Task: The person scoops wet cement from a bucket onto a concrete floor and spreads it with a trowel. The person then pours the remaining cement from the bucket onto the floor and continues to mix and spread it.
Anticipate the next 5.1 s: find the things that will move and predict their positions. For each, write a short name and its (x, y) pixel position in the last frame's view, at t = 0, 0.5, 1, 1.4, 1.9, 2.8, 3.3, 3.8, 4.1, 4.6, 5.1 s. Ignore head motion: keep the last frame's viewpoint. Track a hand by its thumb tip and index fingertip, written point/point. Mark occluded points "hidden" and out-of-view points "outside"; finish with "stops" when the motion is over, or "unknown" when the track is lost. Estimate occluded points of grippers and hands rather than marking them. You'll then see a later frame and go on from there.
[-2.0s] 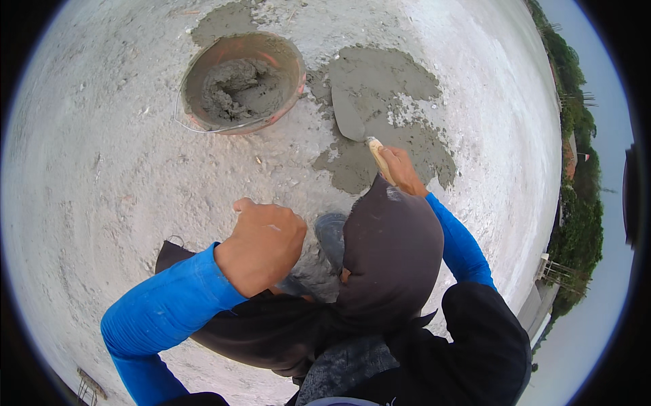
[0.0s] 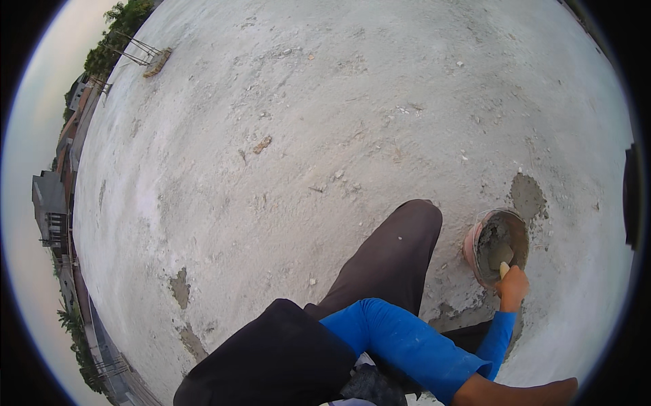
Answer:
trowel with wooden handle: (501, 258) (503, 258) (501, 262) (502, 271) (510, 269) (418, 276) (307, 193) (309, 75) (343, 57) (334, 60) (355, 46)
red plastic bucket with wire handle: (496, 249) (496, 249) (496, 249) (496, 249) (500, 250) (410, 261) (209, 191) (248, 107) (278, 112) (309, 133) (310, 136)
right hand: (502, 282)/(509, 275) (509, 283)/(517, 274) (502, 293)/(514, 284) (497, 302)/(511, 295) (507, 301)/(515, 302) (445, 336)/(454, 315) (366, 258)/(361, 207) (320, 83)/(346, 79) (378, 58)/(382, 48) (360, 65)/(368, 61) (377, 51)/(387, 50)

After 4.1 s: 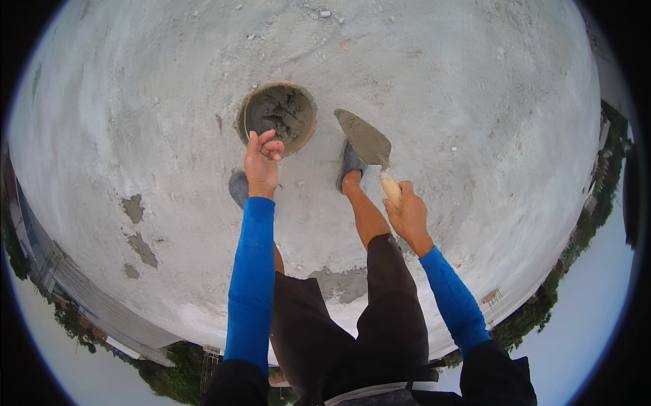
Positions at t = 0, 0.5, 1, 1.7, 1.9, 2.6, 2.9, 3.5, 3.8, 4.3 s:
trowel with wooden handle: (371, 146) (363, 126) (391, 132) (416, 132) (413, 129) (422, 106) (391, 93) (321, 29) (313, 30) (326, 16)
red plastic bucket with wire handle: (278, 120) (292, 114) (291, 115) (284, 99) (241, 84) (278, 38) (278, 38) (278, 38) (278, 38) (280, 33)
left hand: (251, 131)/(274, 132) (251, 148)/(255, 148) (259, 138)/(259, 143) (256, 94)/(251, 99) (213, 67)/(201, 77) (340, 183)/(327, 166) (319, 194)/(304, 183) (246, 83)/(239, 83) (226, 79)/(224, 76) (237, 47)/(243, 43)
right hand: (385, 201)/(398, 189) (374, 179)/(383, 169) (394, 182)/(403, 176) (420, 175)/(427, 173) (420, 172)/(426, 170) (427, 153)/(431, 151) (398, 139)/(402, 137) (334, 68)/(342, 54) (330, 75)/(337, 56) (336, 51)/(343, 39)

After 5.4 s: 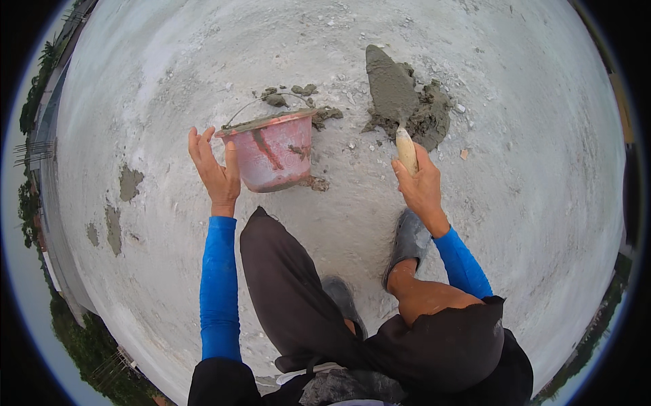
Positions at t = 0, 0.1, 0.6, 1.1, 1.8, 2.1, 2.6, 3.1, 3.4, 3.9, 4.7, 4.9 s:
trowel with wooden handle: (395, 99) (385, 110) (400, 115) (433, 147) (496, 165) (489, 153) (448, 51) outside (435, 39) (423, 107) (467, 97) (452, 120)
red plastic bucket with wire handle: (270, 150) (273, 151) (308, 165) (311, 165) (398, 22) (402, 46) (396, 45) outside (278, 34) stops
left hand: (227, 146)/(216, 133) (226, 148)/(218, 128) (299, 208)/(306, 204) (304, 157)/(285, 163) outside/(347, 3) (305, 48)/(313, 67) (364, 15)/(342, 15) outside (225, 62)/(203, 71) (380, 239)/(382, 215) (338, 230)/(330, 208) (346, 230)/(337, 210)
right hand: (395, 165)/(405, 145) (392, 175)/(403, 152) (409, 183)/(419, 160) (423, 204)/(430, 191) (474, 207)/(476, 203) (469, 193)/(472, 189) (440, 90)/(449, 83) (393, 12)/(408, 2) (430, 88)/(442, 73) (435, 153)/(441, 128) (484, 119)/(485, 117) (480, 141)/(472, 142)

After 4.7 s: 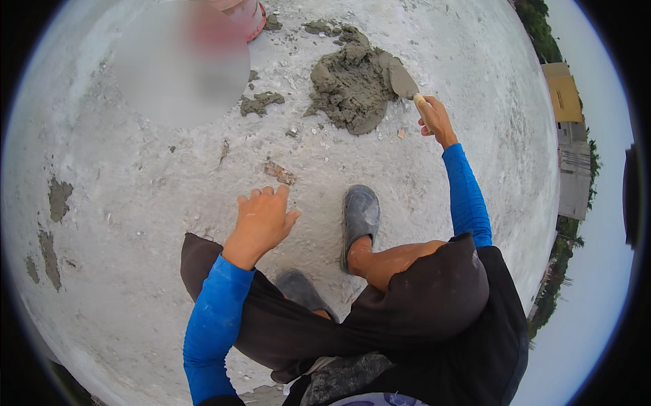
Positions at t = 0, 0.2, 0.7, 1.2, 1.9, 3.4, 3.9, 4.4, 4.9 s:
trowel with wooden handle: (403, 82) (389, 102) (352, 130) (378, 65) (382, 72) (312, 91) (397, 50) (422, 75) (416, 144)
left hand: (294, 214)/(282, 193) (302, 213)/(288, 195) (326, 215)/(319, 193) (324, 210)/(314, 187) (335, 176)/(323, 163) (278, 117)/(320, 124) (275, 119)/(314, 128) (252, 129)/(297, 135) (286, 126)/(325, 137)
right hand: (420, 100)/(419, 99) (418, 120)/(409, 122) (383, 159)/(380, 139) (395, 85)/(397, 71) (404, 90)/(398, 98) (348, 98)/(342, 108) (412, 62)/(414, 75) (445, 89)/(440, 99) (450, 160)/(443, 168)

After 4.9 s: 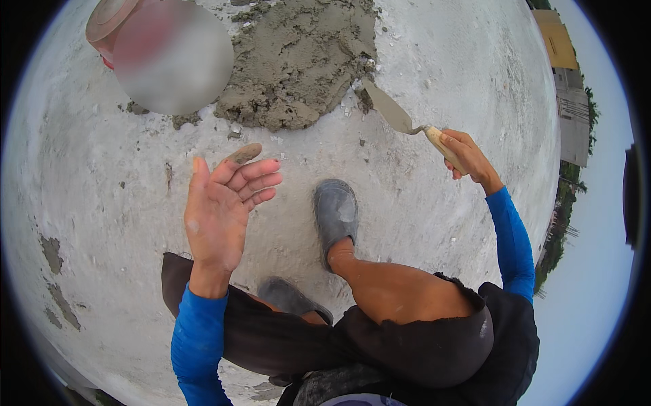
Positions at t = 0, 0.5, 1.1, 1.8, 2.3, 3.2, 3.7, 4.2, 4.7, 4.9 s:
trowel with wooden handle: (396, 115) (370, 74) (378, 70) (355, 124) (335, 110) (397, 45) (367, 34) (384, 54) (372, 43) (370, 40)
left hand: (194, 160)/(256, 149) (194, 159)/(253, 151) (205, 155)/(267, 152) (208, 171)/(273, 166) (213, 171)/(277, 166) (178, 183)/(242, 171) (176, 181)/(239, 170) unknown
right hand: (440, 133)/(433, 140) (404, 94)/(410, 101) (404, 98)/(407, 91) (397, 142)/(391, 140) (382, 128)/(372, 128) (417, 68)/(421, 57) (395, 55)/(402, 46) (409, 82)/(410, 91) (400, 66)/(377, 76) (396, 65)/(372, 75)

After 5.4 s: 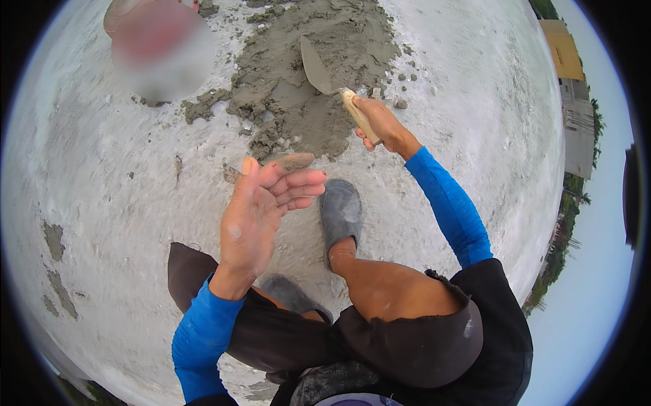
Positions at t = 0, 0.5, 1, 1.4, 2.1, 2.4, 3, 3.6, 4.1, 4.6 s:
trowel with wooden handle: (319, 75) (266, 143) (311, 134) (367, 93) (312, 55) (339, 28) (398, 33) (381, 13) (375, 12) (338, 6)
left hand: (242, 156)/(309, 157) (241, 190)/(302, 192) (235, 211)/(303, 212) (228, 208)/(297, 210) (206, 209)/(275, 200) (198, 200)/(261, 191) (181, 209)/(243, 196) (220, 184)/(282, 188) (186, 202)/(247, 191) (183, 206)/(254, 191)
right hand: (355, 96)/(350, 112) (314, 165)/(314, 151) (361, 169)/(363, 147) (396, 123)/(399, 117) (353, 80)/(365, 69) (377, 46)/(386, 33) (421, 48)/(417, 64) (410, 25)/(400, 42) (400, 25)/(395, 43) (354, 17)/(352, 39)

